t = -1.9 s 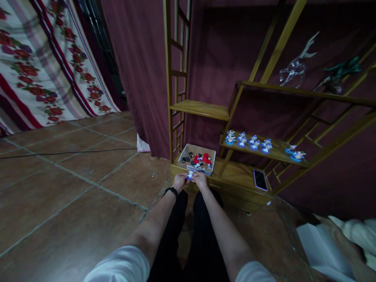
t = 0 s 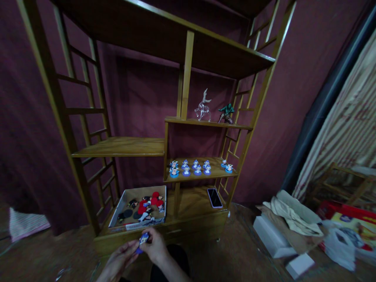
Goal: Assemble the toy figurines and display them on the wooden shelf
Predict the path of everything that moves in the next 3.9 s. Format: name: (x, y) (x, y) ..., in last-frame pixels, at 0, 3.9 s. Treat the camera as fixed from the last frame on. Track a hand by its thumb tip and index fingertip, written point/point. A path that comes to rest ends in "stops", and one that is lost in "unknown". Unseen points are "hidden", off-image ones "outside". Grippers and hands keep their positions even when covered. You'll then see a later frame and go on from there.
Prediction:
purple and white figurine with purple base: (143, 240) (219, 169)
left hand: (139, 247)/(139, 243) (126, 239)/(128, 235)
right hand: (140, 247)/(141, 236) (222, 169)/(219, 167)

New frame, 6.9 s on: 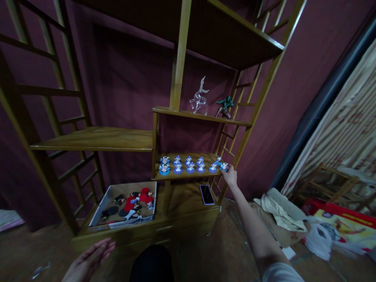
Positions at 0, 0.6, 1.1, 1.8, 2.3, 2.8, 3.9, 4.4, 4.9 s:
right hand: (222, 170)/(228, 165) (223, 171)/(226, 165) (213, 197)/(216, 188) (150, 225)/(146, 218) (136, 205)/(130, 201) unknown

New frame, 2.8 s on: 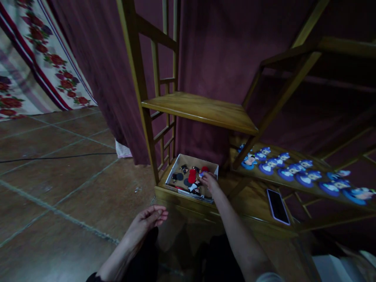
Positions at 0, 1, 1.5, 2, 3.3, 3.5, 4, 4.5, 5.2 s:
purple and white figurine: hidden (223, 193) (222, 192) (221, 190) (212, 190) (213, 188) (205, 196) (180, 244) (175, 246)
round red figurine base: hidden hidden hidden hidden hidden hidden (187, 194) (164, 249) (164, 253)

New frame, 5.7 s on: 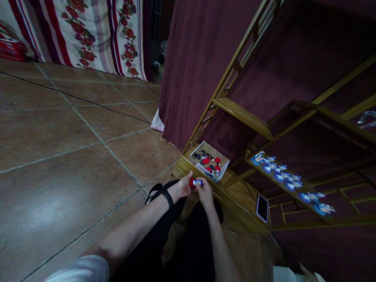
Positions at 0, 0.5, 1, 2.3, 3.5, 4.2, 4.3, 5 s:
left hand: (193, 172)/(197, 181) (194, 172)/(199, 182) (194, 171)/(200, 182) (196, 178)/(198, 181) (198, 181)/(198, 177) (196, 184)/(196, 178) (196, 184)/(197, 178) (197, 181)/(196, 177)

